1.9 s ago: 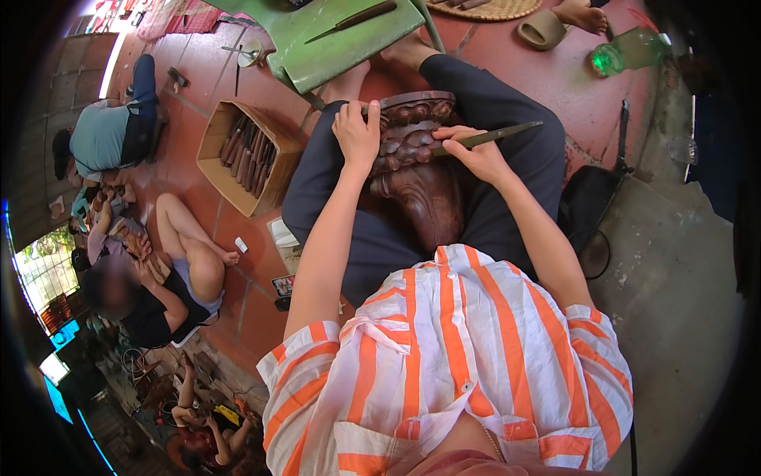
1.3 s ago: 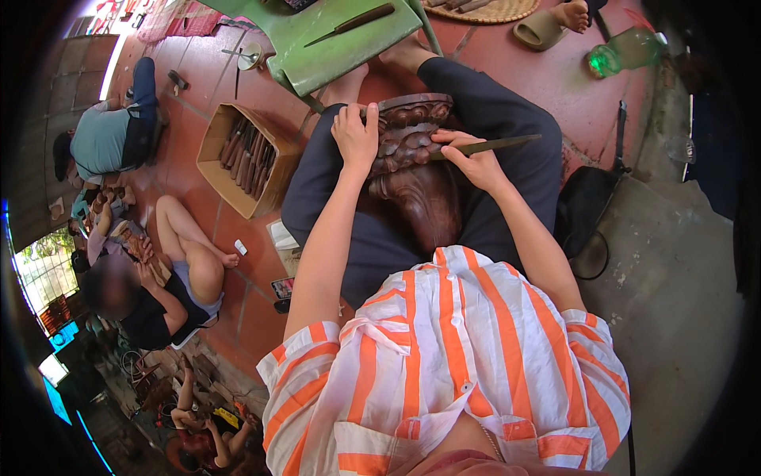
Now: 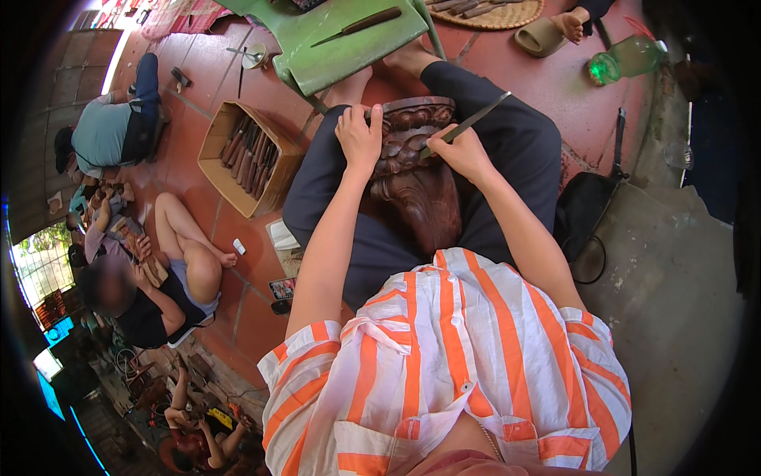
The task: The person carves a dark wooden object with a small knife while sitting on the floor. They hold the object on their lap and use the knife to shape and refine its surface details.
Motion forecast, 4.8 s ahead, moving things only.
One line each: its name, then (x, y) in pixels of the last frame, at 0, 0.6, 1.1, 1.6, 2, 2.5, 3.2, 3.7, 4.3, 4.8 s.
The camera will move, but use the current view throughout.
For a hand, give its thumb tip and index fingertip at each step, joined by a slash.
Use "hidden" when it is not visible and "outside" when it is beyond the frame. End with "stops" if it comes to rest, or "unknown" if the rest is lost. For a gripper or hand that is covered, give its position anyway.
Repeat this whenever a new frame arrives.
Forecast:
long tapered steel carving blade: (466, 124) (470, 119) (486, 136) (495, 152) (480, 134) (497, 163) (289, 260) (321, 277) (328, 262) (326, 262)
left hand: (380, 107)/(368, 113) (380, 108)/(369, 113) (377, 109)/(366, 112) (377, 107)/(365, 111) (377, 109)/(366, 114) (382, 139)/(354, 114) (269, 253)/(280, 248) (327, 279)/(326, 279) (326, 261)/(320, 262) (334, 281)/(334, 281)
right hand: (433, 138)/(433, 143) (436, 136)/(437, 139) (449, 149)/(442, 142) (455, 157)/(455, 164) (441, 143)/(439, 142) (460, 174)/(457, 183) (466, 144)/(475, 143) (506, 110)/(521, 79) (507, 109)/(523, 76) (510, 118)/(523, 74)

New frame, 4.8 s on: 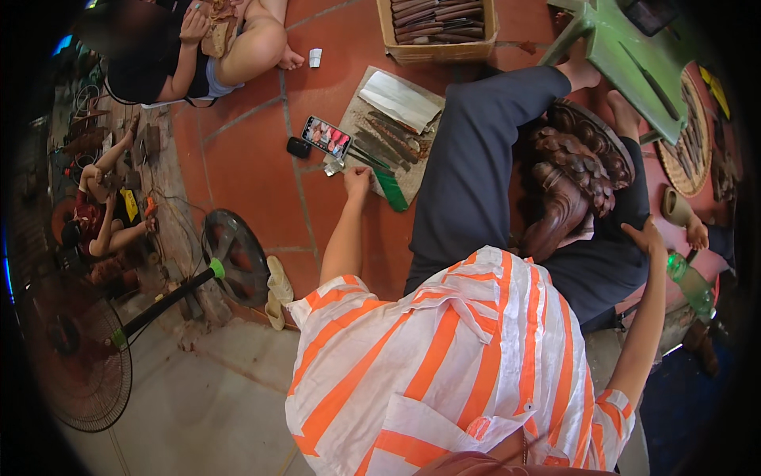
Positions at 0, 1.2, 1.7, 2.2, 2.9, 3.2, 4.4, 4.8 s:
flat steel knife with curved tip: hidden hidden hidden hidden (396, 130) (395, 131) (446, 138) (595, 265)
left hand: (369, 168)/(368, 168) (387, 166)/(379, 173) (389, 165)/(381, 175) (388, 165)/(381, 174) (414, 137)/(403, 145) (412, 139)/(400, 148) (474, 128)/(459, 142) (561, 246)/(567, 238)

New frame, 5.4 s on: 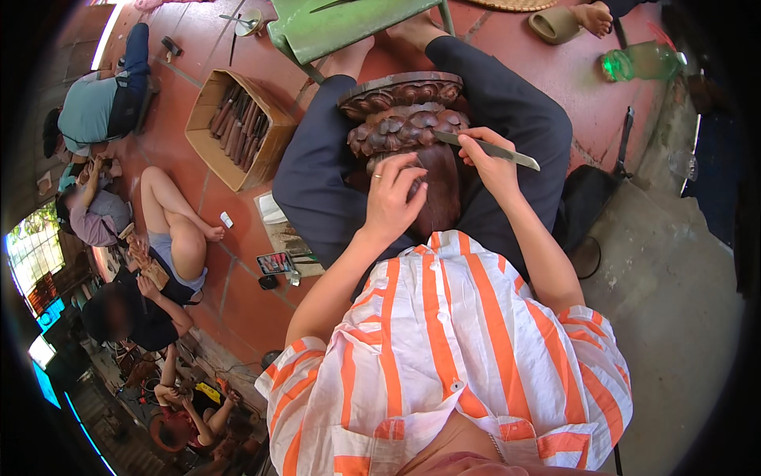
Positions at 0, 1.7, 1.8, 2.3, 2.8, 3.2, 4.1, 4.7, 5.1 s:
flat steel knife with curved tip: (487, 149) (485, 127) (485, 127) (483, 150) (484, 128) (481, 149) (482, 128) (487, 145) (487, 145)
left hand: (421, 186)/(422, 173) (461, 188)/(450, 137) (462, 189)/(450, 138) (464, 192)/(454, 143) (465, 191)/(456, 143) (462, 192)/(455, 146) (463, 190)/(455, 146) (460, 196)/(455, 148) (467, 191)/(459, 139)
right hand: (463, 134)/(459, 137) (441, 131)/(438, 126) (441, 131)/(438, 125) (441, 133)/(437, 124) (441, 132)/(439, 128) (442, 132)/(439, 128) (441, 130)/(440, 127) (447, 139)/(445, 134) (447, 133)/(443, 124)

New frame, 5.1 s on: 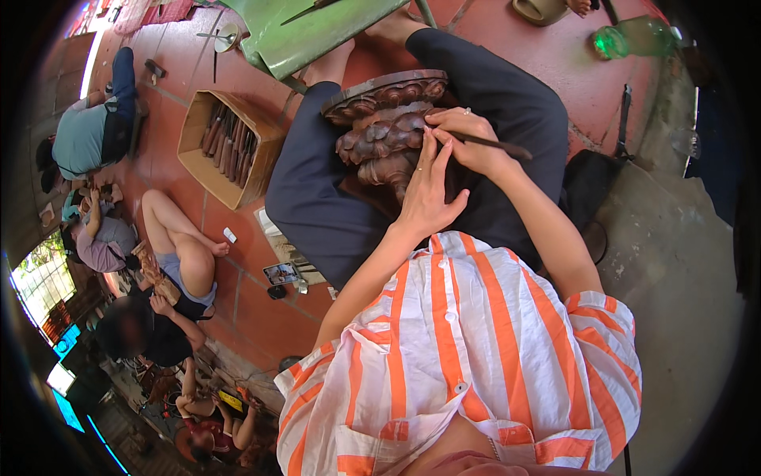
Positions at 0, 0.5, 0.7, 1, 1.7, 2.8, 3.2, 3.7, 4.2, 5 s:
flat steel knife with curved tip: (479, 140) (477, 136) (479, 145) (478, 145) (471, 169) (478, 140) (477, 142) (485, 144) (484, 152) (486, 151)

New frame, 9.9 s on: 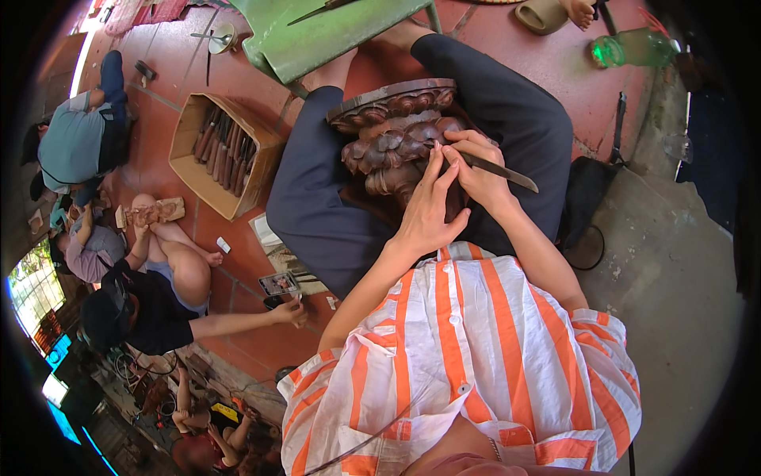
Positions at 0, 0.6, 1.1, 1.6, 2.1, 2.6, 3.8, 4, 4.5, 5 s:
flat steel knife with curved tip: (490, 168) (489, 166) (488, 164) (487, 166) (484, 174) (480, 184) (482, 177) (478, 189) (486, 181) (493, 170)

